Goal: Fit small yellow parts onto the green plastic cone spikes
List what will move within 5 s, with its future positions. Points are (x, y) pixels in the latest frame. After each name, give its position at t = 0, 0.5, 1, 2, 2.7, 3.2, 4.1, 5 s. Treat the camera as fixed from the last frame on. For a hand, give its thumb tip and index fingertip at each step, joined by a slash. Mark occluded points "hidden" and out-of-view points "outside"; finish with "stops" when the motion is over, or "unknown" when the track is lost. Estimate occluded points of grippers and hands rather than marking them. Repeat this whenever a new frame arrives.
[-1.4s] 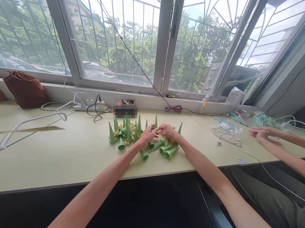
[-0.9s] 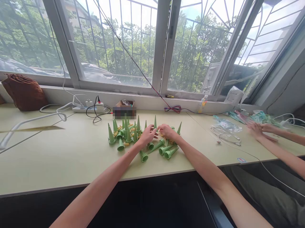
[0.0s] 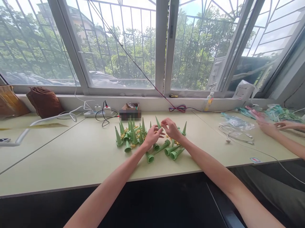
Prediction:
green plastic cone spike: (158, 124) (157, 126) (157, 123) (158, 123) (158, 124) (158, 123) (162, 129) (154, 133)
left hand: (164, 128)/(161, 127) (165, 129)/(161, 130) (163, 130)/(160, 128) (162, 130)/(161, 128) (162, 130)/(161, 127) (161, 129)/(161, 127) (161, 133)/(164, 129) (157, 132)/(159, 129)
right hand: (162, 124)/(161, 125) (161, 124)/(160, 126) (164, 127)/(162, 127) (164, 126)/(163, 128) (164, 125)/(165, 131) (164, 127)/(162, 127) (166, 131)/(165, 133) (161, 132)/(163, 136)

